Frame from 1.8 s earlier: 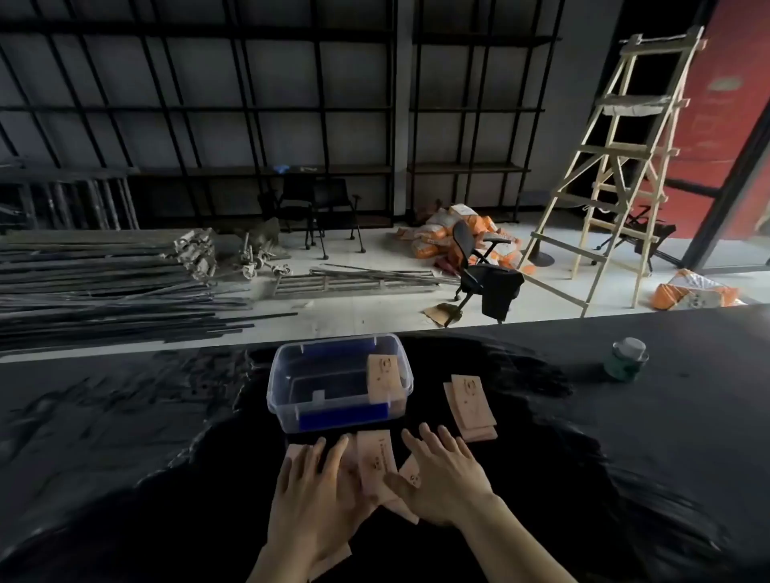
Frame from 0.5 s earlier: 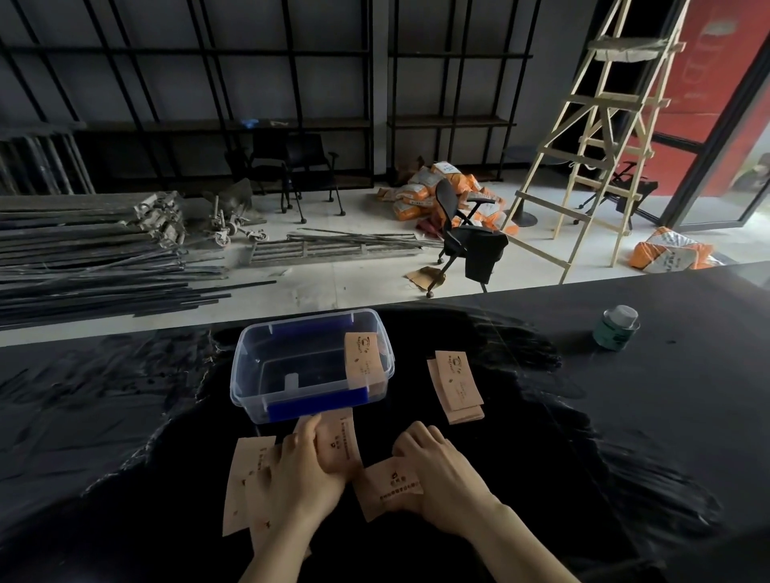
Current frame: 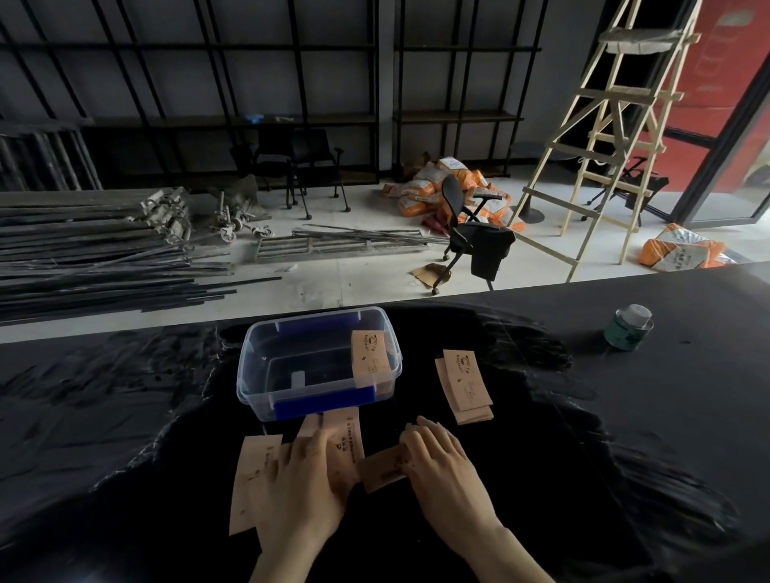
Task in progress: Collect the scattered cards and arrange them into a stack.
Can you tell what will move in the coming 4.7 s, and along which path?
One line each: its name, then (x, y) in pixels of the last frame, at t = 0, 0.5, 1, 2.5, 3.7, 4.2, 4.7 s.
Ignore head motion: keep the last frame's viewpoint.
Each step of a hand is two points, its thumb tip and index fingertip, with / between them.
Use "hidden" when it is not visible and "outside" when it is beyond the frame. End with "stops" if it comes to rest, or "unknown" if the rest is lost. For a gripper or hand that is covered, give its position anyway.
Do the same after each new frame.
brown paper cards: (385, 468) (381, 467) (383, 460) (361, 466) (373, 460) (336, 461) (310, 472)
brown paper card: (309, 427) (309, 427) (309, 427) (348, 445) hidden hidden hidden
brown paper card: (251, 478) (251, 478) (251, 478) (251, 478) (251, 478) (250, 463) (286, 448)
left hand: (351, 470)/(332, 419) (354, 463)/(334, 417) (340, 455)/(367, 431) (342, 447)/(348, 415) (350, 449)/(372, 430) (278, 461)/(236, 444) (281, 458)/(298, 435)
right hand: (403, 472)/(400, 440) (397, 477)/(399, 439) (398, 468)/(400, 412) (383, 458)/(373, 425) (384, 459)/(383, 407) (357, 457)/(354, 434) (332, 464)/(328, 424)

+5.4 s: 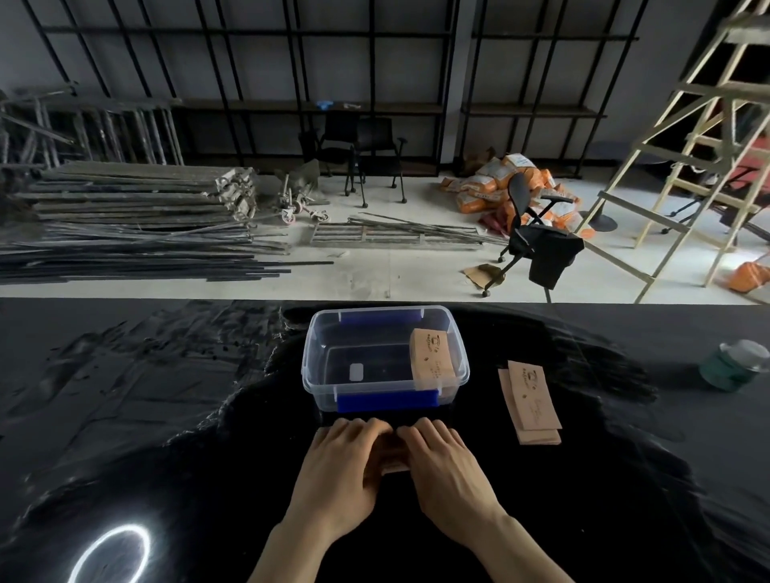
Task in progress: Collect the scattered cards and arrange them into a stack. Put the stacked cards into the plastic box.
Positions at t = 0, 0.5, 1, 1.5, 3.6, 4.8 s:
brown paper cards: (392, 454) (491, 416) (530, 399) (488, 427) (426, 436) (383, 448)
small pile of brown cards: (531, 403) (531, 403) (519, 373) hidden hidden hidden
left hand: (386, 463)/(397, 418) (485, 418)/(472, 405) (520, 391)/(504, 382) (496, 430)/(471, 422) (413, 492)/(414, 428) (338, 420)/(352, 400)
right hand: (397, 464)/(391, 425) (495, 431)/(500, 413) (541, 391)/(538, 377) (497, 432)/(494, 413) (479, 402)/(418, 412) (417, 414)/(404, 428)

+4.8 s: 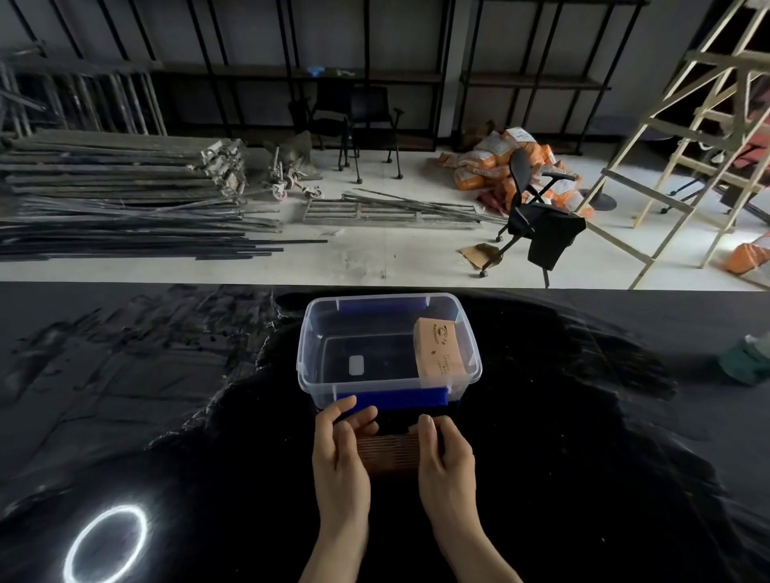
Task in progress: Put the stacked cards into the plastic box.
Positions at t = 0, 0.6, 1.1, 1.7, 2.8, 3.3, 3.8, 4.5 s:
brown paper cards: (389, 453) (391, 453) (397, 432) (364, 396) (390, 363) (402, 383) (403, 387) (414, 386)
left hand: (338, 423)/(353, 400) (396, 448)/(389, 415) (397, 458)/(389, 411) (364, 400)/(363, 394) (394, 358)/(383, 361) (407, 384)/(367, 369) (408, 381)/(390, 381) (422, 381)/(389, 370)
right hand: (425, 415)/(411, 431) (425, 418)/(412, 436) (418, 416)/(430, 399) (395, 391)/(398, 363) (504, 420)/(523, 379) (498, 418)/(522, 380) stops

